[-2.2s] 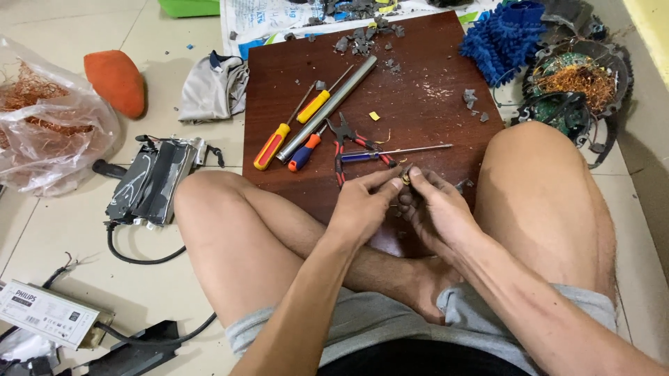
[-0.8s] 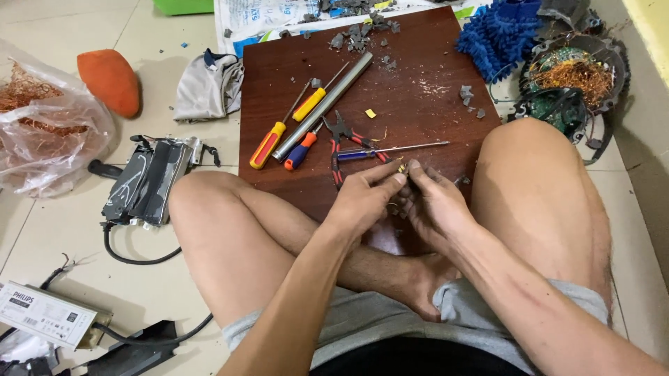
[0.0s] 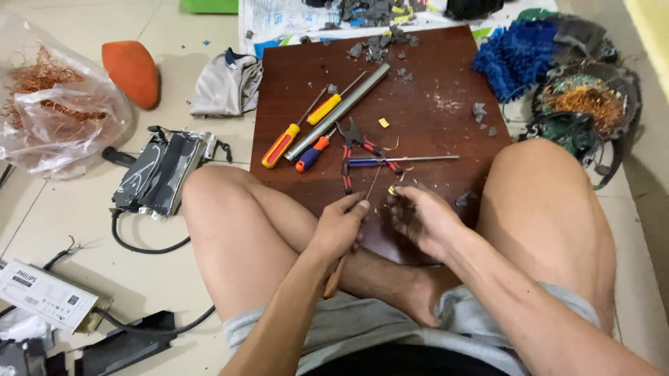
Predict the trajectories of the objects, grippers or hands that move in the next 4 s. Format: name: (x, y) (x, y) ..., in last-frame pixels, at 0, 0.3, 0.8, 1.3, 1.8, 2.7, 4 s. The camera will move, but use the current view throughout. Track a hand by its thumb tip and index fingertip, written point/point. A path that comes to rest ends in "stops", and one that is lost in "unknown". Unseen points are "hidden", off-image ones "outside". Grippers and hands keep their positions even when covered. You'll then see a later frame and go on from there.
knife with orange-brown handle: (352, 236) (365, 225) (387, 189) (390, 193) (388, 192) (386, 186) (360, 201)
small yellow-taped transformer coil: (394, 192) (396, 187) (397, 185) (398, 187) (396, 187) (400, 174) (390, 180)
left hand: (364, 205)/(362, 199) (376, 196)/(376, 192) (387, 194)/(388, 185) (391, 196)/(392, 185) (389, 196)/(391, 186) (398, 191)/(397, 169) (382, 176)/(383, 181)
right hand: (397, 187)/(400, 188) (393, 185)/(396, 188) (403, 182)/(401, 187) (402, 183)/(401, 182) (402, 184)/(400, 180) (406, 177)/(401, 162) (396, 185)/(393, 175)

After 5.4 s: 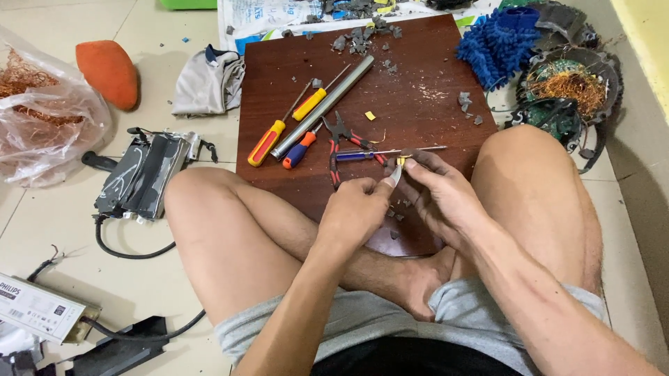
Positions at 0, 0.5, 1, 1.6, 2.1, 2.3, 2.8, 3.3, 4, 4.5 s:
knife with orange-brown handle: (393, 180) (394, 180) (397, 182) (397, 182) (399, 184) (398, 183) (396, 184) (396, 185) (373, 172) (352, 196)
small yellow-taped transformer coil: (401, 163) (405, 163) (406, 165) (405, 168) (404, 170) (405, 171) (406, 170) (402, 174) (393, 179) (385, 184)
left hand: (389, 187)/(387, 206) (386, 189)/(389, 204) (388, 191)/(390, 208) (388, 192)/(389, 207) (389, 194)/(393, 208) (388, 193)/(389, 204) (389, 191)/(390, 207) (389, 189)/(391, 208) (396, 185)/(390, 178) (372, 174)/(365, 187)
right hand: (407, 160)/(407, 150) (416, 159)/(411, 153) (417, 161)/(411, 164) (415, 161)/(410, 165) (415, 167)/(409, 172) (414, 169)/(410, 172) (416, 166)/(410, 169) (414, 168)/(409, 170) (398, 170)/(396, 173) (392, 170)/(389, 175)

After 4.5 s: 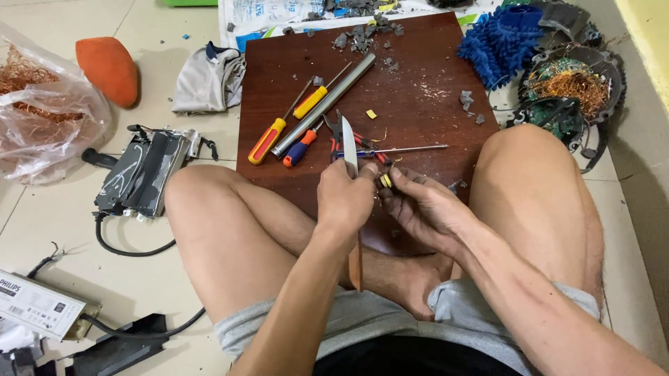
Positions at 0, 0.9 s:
knife with orange-brown handle: (352, 193) (345, 215)
small yellow-taped transformer coil: (386, 181) (406, 166)
left hand: (372, 171)/(365, 184) (353, 201)/(342, 191)
right hand: (392, 167)/(389, 172) (410, 164)/(417, 160)

